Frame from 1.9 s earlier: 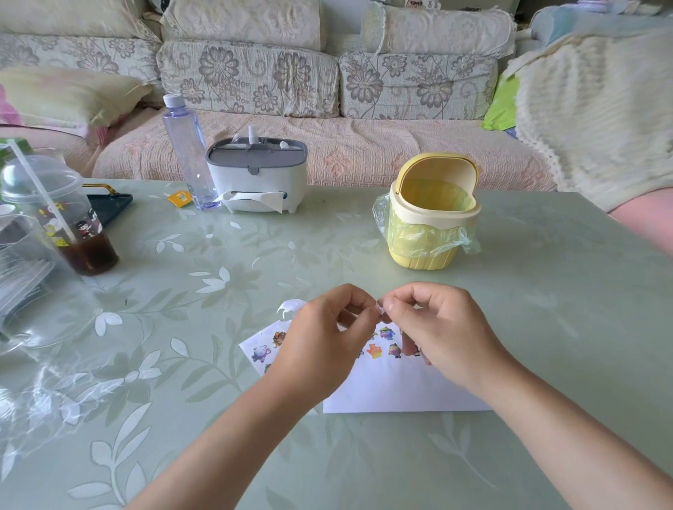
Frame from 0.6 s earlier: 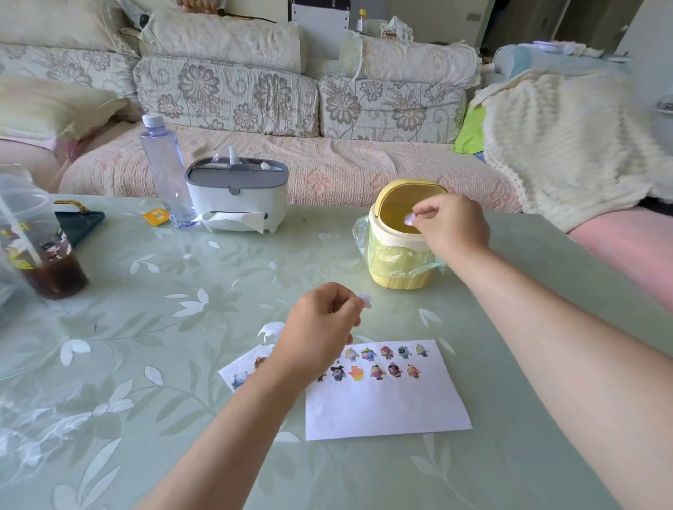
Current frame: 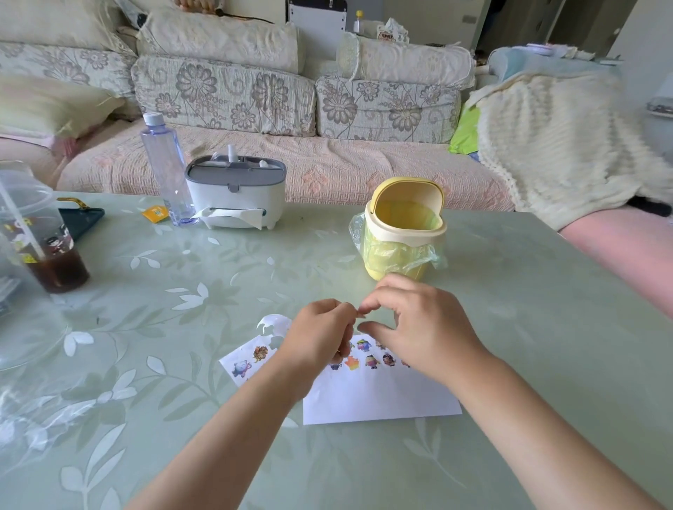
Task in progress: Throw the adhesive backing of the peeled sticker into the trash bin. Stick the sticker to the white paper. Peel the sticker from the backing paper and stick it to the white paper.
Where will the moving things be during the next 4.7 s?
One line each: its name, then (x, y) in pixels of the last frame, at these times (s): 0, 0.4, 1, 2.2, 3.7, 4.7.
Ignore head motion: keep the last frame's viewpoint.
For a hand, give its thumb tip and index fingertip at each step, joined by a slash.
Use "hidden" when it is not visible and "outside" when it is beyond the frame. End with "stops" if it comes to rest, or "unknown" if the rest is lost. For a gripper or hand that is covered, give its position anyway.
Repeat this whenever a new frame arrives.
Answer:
torn cartoon sticker sheet: (253, 352) (253, 352) (253, 352) (253, 352) (253, 352) (272, 370)
small dark cartoon sticker: (375, 298) (386, 302) (429, 355) hidden (423, 360) (423, 360)
left hand: (347, 319)/(350, 328) (367, 298)/(373, 321) (410, 376)/(413, 355) (402, 384)/(418, 368) (422, 390)/(412, 368) (244, 358)/(243, 354)
right hand: (360, 330)/(362, 317) (383, 301)/(387, 311) (427, 355)/(437, 365) (440, 367)/(424, 365) (445, 387)/(428, 368) (277, 353)/(261, 324)

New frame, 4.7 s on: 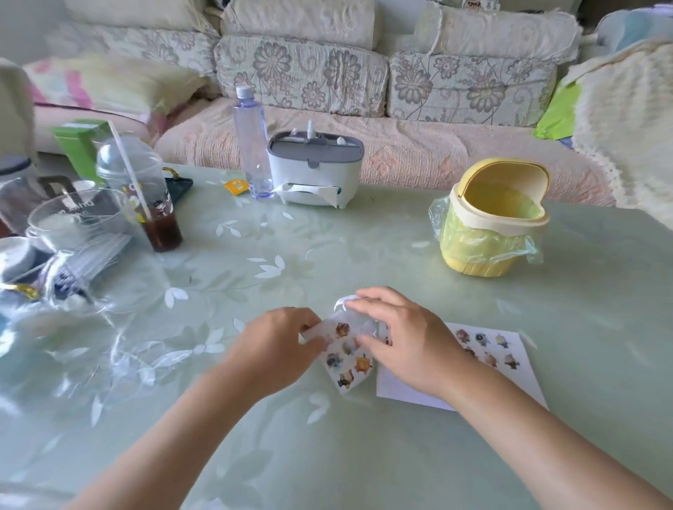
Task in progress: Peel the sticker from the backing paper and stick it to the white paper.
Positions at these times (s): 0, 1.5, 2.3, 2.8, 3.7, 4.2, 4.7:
torn cartoon sticker sheet: (345, 347) (365, 317) (373, 303) (365, 310) (361, 301) (361, 286) (355, 267)
left hand: (324, 331)/(322, 328) (357, 290)/(371, 302) (361, 286)/(372, 291) (361, 289)/(373, 292) (350, 282)/(358, 294) (356, 282)/(368, 289) (365, 279)/(378, 290)
right hand: (357, 331)/(342, 300) (368, 294)/(366, 295) (378, 283)/(376, 285) (380, 283)/(376, 293) (362, 285)/(361, 288) (373, 284)/(364, 288) (381, 277)/(374, 281)

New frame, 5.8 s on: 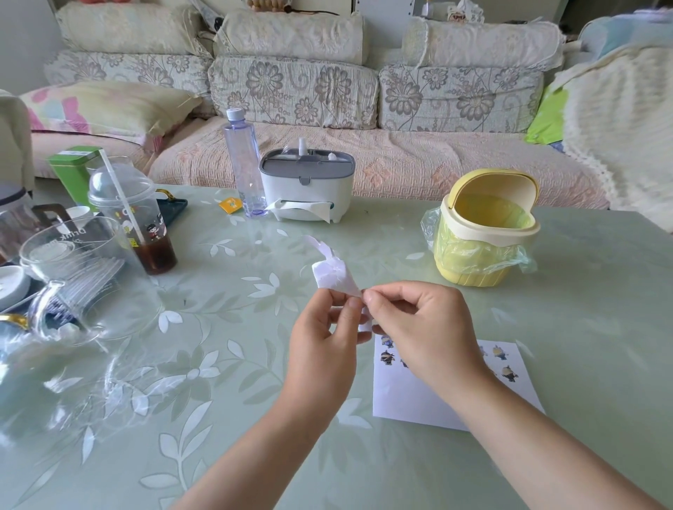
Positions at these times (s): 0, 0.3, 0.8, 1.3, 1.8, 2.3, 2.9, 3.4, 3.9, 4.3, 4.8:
torn cartoon sticker sheet: (340, 282) (343, 283) (342, 280) (353, 271) (355, 268) (369, 271) (354, 278) (350, 278) (348, 277) (355, 292) (346, 312)
small blue-purple cartoon sticker: hidden hidden hidden hidden hidden hidden hidden hidden (373, 300) (364, 322) (374, 327)
left hand: (354, 299)/(367, 311) (362, 297)/(366, 305) (357, 297)/(368, 310) (364, 300)/(377, 304) (365, 286)/(344, 281) (364, 299)/(370, 284) (356, 306)/(359, 296) (361, 312)/(362, 302) (353, 294)/(357, 300) (353, 307)/(358, 311) (333, 317)/(342, 323)
right hand: (368, 294)/(361, 297) (367, 298)/(364, 304) (374, 292)/(368, 303) (378, 287)/(375, 298) (393, 278)/(394, 288) (380, 289)/(381, 296) (379, 293)/(371, 298) (380, 292)/(378, 303) (376, 295)/(371, 278) (369, 324)/(371, 322) (381, 332)/(382, 336)

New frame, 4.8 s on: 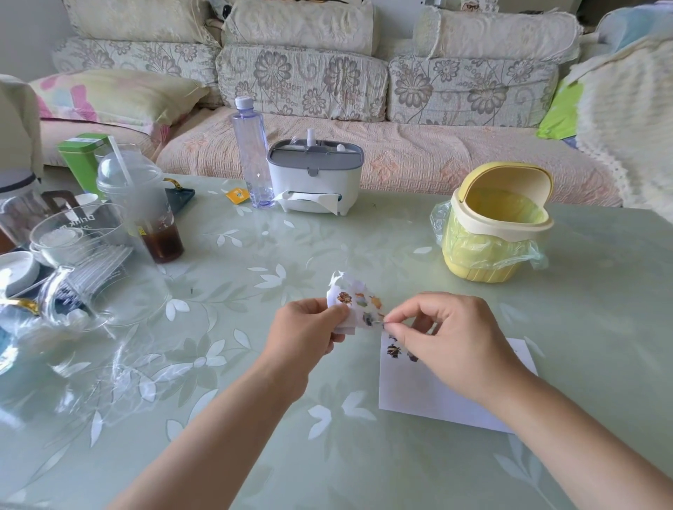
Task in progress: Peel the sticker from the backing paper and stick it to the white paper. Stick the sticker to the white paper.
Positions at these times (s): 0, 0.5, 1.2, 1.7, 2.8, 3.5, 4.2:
small blue-purple cartoon sticker: (383, 320) (399, 323) (403, 315) (408, 374) hidden hidden hidden
left hand: (341, 309)/(349, 315) (385, 324)/(394, 326) (394, 319)/(403, 321) (402, 393)/(399, 340) (395, 399)/(394, 375) (401, 413)/(394, 390) (412, 421)/(391, 379)
right hand: (390, 325)/(390, 329) (399, 322)/(403, 332) (406, 310)/(405, 319) (404, 367)/(415, 381) (410, 400)/(403, 397) (409, 416)/(393, 376) (429, 411)/(401, 384)

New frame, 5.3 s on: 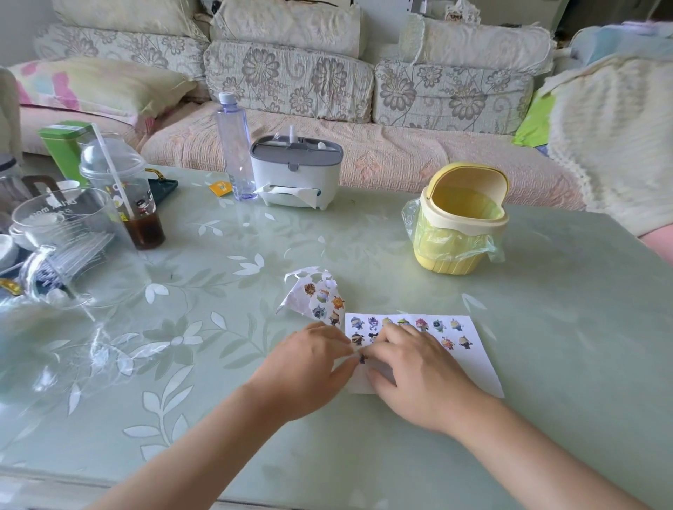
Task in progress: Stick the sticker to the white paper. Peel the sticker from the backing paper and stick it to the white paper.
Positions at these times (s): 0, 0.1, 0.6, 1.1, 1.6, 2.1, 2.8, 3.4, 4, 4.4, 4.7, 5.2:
torn cartoon sticker sheet: (317, 298) (317, 298) (324, 303) (342, 285) (341, 282) (337, 282) (333, 272) (334, 272) (336, 274) (332, 272) (336, 273) (337, 271)
left hand: (357, 354)/(361, 350) (336, 335)/(343, 328) (297, 294)/(303, 293) (325, 299)/(333, 297) (336, 282)/(346, 285) (342, 281)/(349, 281) (337, 277)/(350, 286) (339, 276)/(352, 284) (344, 275)/(356, 289) (343, 276)/(353, 292) (343, 275)/(354, 286) (334, 262)/(348, 275)
right hand: (371, 363)/(361, 360) (371, 343)/(358, 337) (338, 301)/(336, 274) (344, 282)/(342, 258) (348, 280)/(345, 271) (349, 278)/(346, 280) (349, 278)/(351, 288) (350, 274)/(349, 285) (353, 279)/(353, 288) (351, 279)/(355, 294) (356, 279)/(355, 290) (350, 279)/(346, 269)

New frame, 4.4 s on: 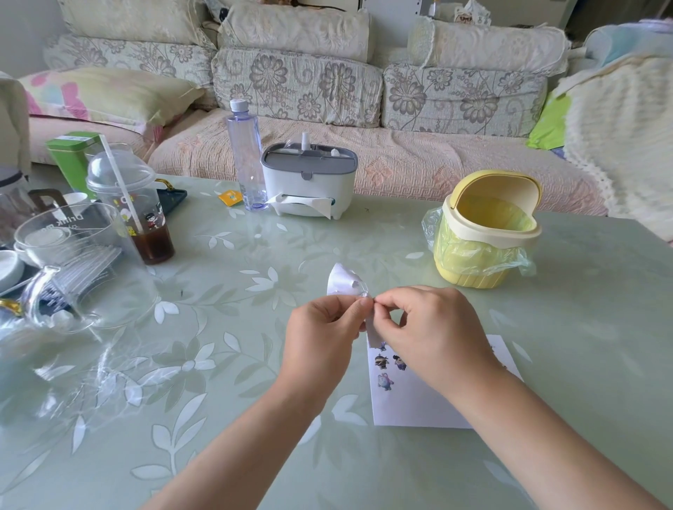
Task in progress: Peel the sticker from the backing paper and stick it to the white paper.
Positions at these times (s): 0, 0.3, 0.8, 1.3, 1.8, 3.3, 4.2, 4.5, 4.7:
torn cartoon sticker sheet: (355, 292) (360, 293) (362, 291) (371, 302) (375, 309) (372, 302) (368, 298) (359, 301) (361, 299)
left hand: (369, 298)/(381, 315) (369, 296)/(382, 309) (360, 283)/(375, 296) (362, 296)/(376, 291) (368, 299)/(379, 299) (370, 303)/(379, 293) (375, 294)/(379, 303) (370, 297)/(372, 306) (375, 296)/(374, 301)
right hand: (378, 301)/(382, 317) (384, 300)/(383, 313) (378, 301)/(372, 290) (385, 291)/(377, 287) (384, 295)/(378, 299) (396, 280)/(396, 293) (391, 281)/(395, 301) (376, 294)/(375, 302) (382, 292)/(382, 305)

